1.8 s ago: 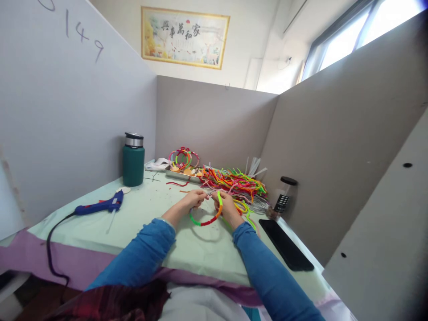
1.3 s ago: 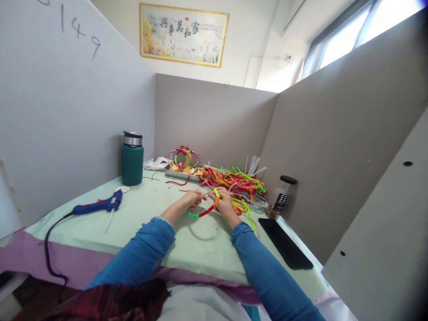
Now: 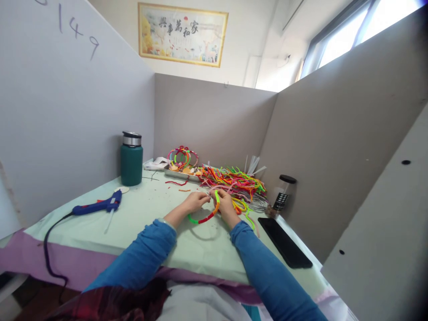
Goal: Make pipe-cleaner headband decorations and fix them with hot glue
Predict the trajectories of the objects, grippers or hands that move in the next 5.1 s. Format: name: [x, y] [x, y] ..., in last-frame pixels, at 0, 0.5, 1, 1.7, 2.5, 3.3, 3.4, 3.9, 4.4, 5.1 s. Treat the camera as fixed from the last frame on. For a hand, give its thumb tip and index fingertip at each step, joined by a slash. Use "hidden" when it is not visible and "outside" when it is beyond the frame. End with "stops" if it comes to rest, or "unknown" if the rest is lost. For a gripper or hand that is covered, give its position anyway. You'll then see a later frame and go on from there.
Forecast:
multicolored pipe-cleaner-wrapped headband: [208, 218] [202, 211] [200, 210] [195, 188] [210, 217] [208, 220] [207, 220] [208, 215] [197, 207] [207, 210]
left hand: [210, 199]/[207, 204] [209, 192]/[207, 198] [211, 194]/[206, 200] [205, 184]/[199, 191] [205, 188]/[206, 191] [203, 190]/[204, 196] [202, 190]/[203, 196] [206, 188]/[207, 195] [207, 196]/[205, 200] [205, 191]/[200, 195]

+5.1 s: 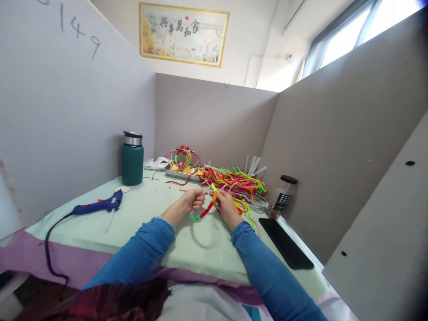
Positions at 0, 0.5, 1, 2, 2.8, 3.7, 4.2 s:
multicolored pipe-cleaner-wrapped headband: [207, 210] [211, 222] [208, 222] [202, 230] [211, 219] [208, 223] [202, 219]
left hand: [205, 190]/[200, 195] [210, 191]/[208, 194] [211, 194]/[209, 199] [213, 199]/[211, 206] [207, 191]/[206, 192] [209, 189]/[210, 194] [209, 193]/[207, 200]

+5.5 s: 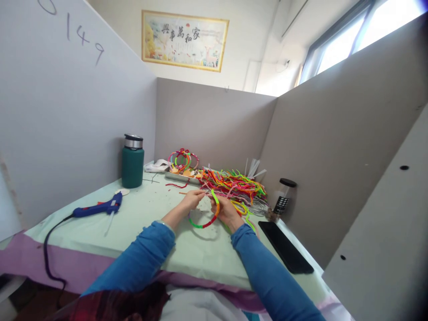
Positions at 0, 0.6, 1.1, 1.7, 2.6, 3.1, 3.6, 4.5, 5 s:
multicolored pipe-cleaner-wrapped headband: [207, 224] [207, 226] [204, 224] [202, 231] [209, 227] [206, 230] [201, 226] [208, 233] [208, 230]
left hand: [208, 194]/[208, 196] [209, 194]/[209, 197] [210, 195]/[208, 202] [210, 199]/[209, 205] [209, 193]/[209, 195] [209, 196]/[209, 199] [211, 197]/[207, 203] [209, 197]/[208, 199] [209, 194]/[205, 196]

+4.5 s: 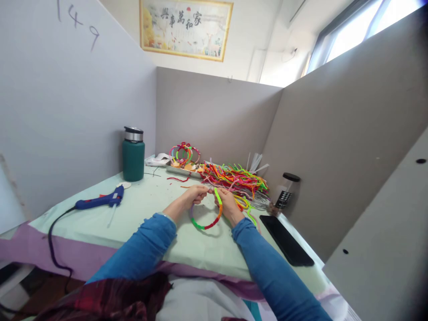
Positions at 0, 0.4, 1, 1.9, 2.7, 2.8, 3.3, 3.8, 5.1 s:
multicolored pipe-cleaner-wrapped headband: [209, 226] [210, 223] [207, 222] [204, 226] [206, 227] [206, 227] [206, 219] [201, 222] [201, 230]
left hand: [211, 191]/[209, 193] [210, 188]/[207, 190] [211, 191]/[207, 194] [210, 189]/[206, 196] [212, 191]/[209, 194] [213, 191]/[209, 193] [210, 189]/[206, 192] [213, 194]/[207, 196] [213, 199]/[205, 202]
right hand: [214, 189]/[216, 194] [212, 190]/[212, 194] [210, 192]/[212, 196] [207, 196]/[208, 194] [211, 193]/[210, 196] stops

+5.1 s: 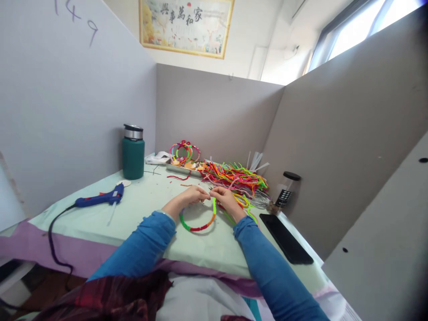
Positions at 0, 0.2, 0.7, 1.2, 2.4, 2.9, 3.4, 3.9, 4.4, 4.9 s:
left hand: [213, 198]/[205, 201] [215, 198]/[205, 201] [216, 200]/[211, 199] [212, 189]/[208, 189] [211, 193]/[208, 194] [211, 193]/[208, 196] [212, 193]/[209, 196] [207, 188]/[205, 195] stops

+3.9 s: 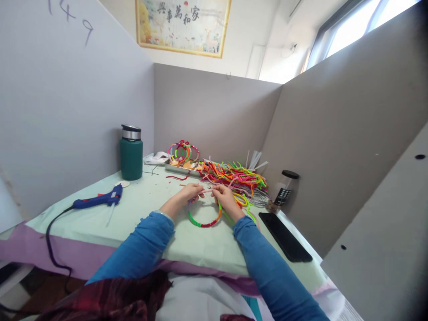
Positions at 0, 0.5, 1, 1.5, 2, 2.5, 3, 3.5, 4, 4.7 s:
multicolored pipe-cleaner-wrapped headband: [206, 226] [204, 226] [205, 222] [203, 221] [202, 221] [201, 220] [201, 221] [205, 217] [199, 218] [201, 192]
left hand: [206, 188]/[204, 195] [207, 190]/[203, 195] [208, 189]/[206, 193] [209, 188]/[206, 191] [208, 189]/[207, 192] [207, 189]/[205, 190] [207, 189]/[206, 192] [205, 185]/[204, 189] [204, 184]/[203, 186] [204, 177]/[206, 182]
right hand: [212, 191]/[212, 191] [211, 192]/[210, 193] [216, 191]/[214, 191] [213, 189]/[213, 191] [214, 191]/[213, 192] [212, 191]/[210, 188] [214, 191]/[211, 191] [219, 189]/[216, 189] [212, 190]/[211, 191] [218, 182]/[215, 182]

